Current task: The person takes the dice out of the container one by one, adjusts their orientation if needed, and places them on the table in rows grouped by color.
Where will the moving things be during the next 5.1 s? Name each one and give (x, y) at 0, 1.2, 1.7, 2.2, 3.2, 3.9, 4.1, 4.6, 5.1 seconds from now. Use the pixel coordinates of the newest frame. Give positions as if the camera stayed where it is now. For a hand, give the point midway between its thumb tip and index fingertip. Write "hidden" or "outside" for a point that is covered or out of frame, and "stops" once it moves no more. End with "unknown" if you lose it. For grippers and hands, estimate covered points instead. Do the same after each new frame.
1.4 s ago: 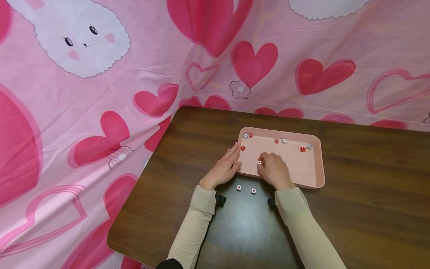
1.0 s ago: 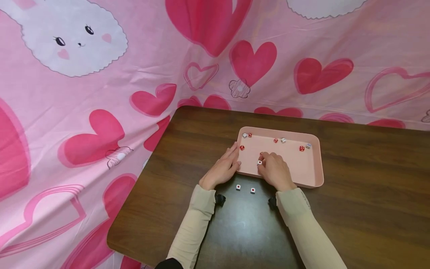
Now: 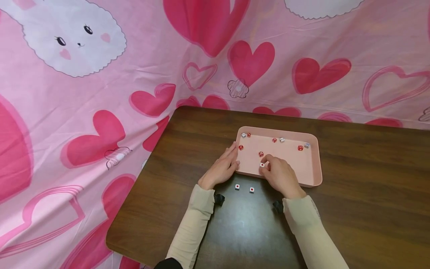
white die with red dot: (262, 165) (264, 176) (265, 180) (267, 185) (266, 191) stops
right hand: (262, 167) (265, 179) (266, 183) (268, 188) (267, 195) (266, 196) (267, 196) (267, 195) (266, 191)

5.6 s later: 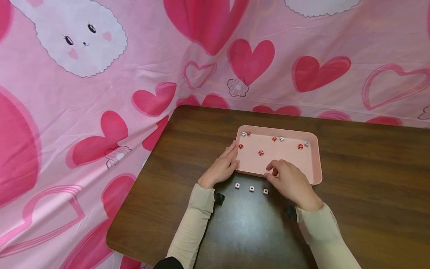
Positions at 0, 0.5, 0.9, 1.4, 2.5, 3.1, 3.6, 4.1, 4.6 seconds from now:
right hand: (268, 175) (266, 154) (262, 141) (260, 132) (245, 135) (241, 136) (242, 141) stops

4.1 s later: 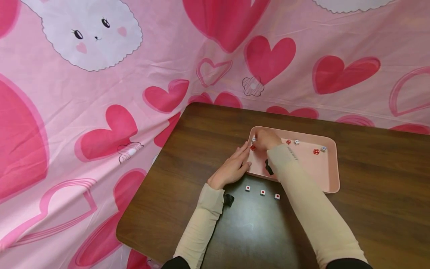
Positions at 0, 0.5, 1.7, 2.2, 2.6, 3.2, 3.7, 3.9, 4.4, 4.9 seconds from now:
white die with blue dots: (254, 140) (253, 141) (253, 142) (256, 140) (258, 140) (261, 143) (268, 146) (270, 149) (279, 155) (291, 164)
right hand: (253, 142) (253, 144) (253, 144) (256, 143) (258, 141) (262, 144) (267, 147) (271, 150) (279, 157) (290, 167)

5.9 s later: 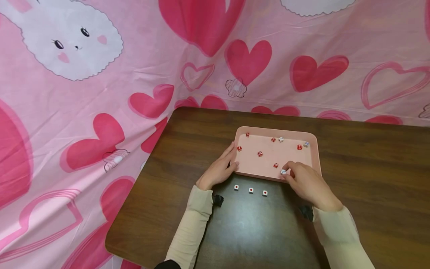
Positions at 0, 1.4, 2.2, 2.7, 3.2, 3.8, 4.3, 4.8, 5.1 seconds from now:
white die with blue dots: (284, 172) (282, 193) (280, 195) stops
right hand: (283, 176) (283, 197) (282, 200) (281, 200) (281, 199) (281, 200) (281, 200) (281, 195) (283, 188)

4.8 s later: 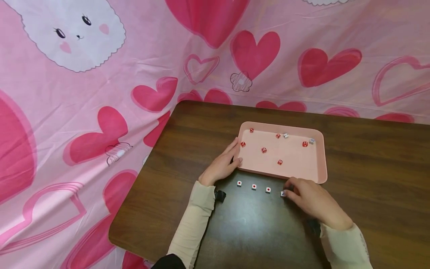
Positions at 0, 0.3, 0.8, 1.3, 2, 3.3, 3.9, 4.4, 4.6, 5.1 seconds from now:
white die with blue dots: (286, 135) (286, 135) (286, 135) (286, 135) (286, 135) (286, 137) (287, 142) (287, 145) stops
right hand: (285, 193) (288, 186) (296, 158) (298, 135) (292, 134) (286, 137) (288, 144) stops

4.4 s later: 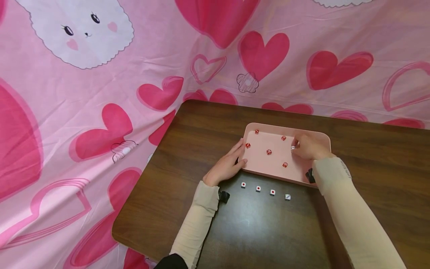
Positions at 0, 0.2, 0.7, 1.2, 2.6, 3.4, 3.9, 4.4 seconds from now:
white die with blue dots: (293, 148) (293, 148) (293, 148) (294, 148) (299, 146) (307, 156) (313, 166) (316, 174)
right hand: (293, 150) (293, 150) (294, 151) (294, 151) (300, 149) (308, 160) (315, 171) (317, 180)

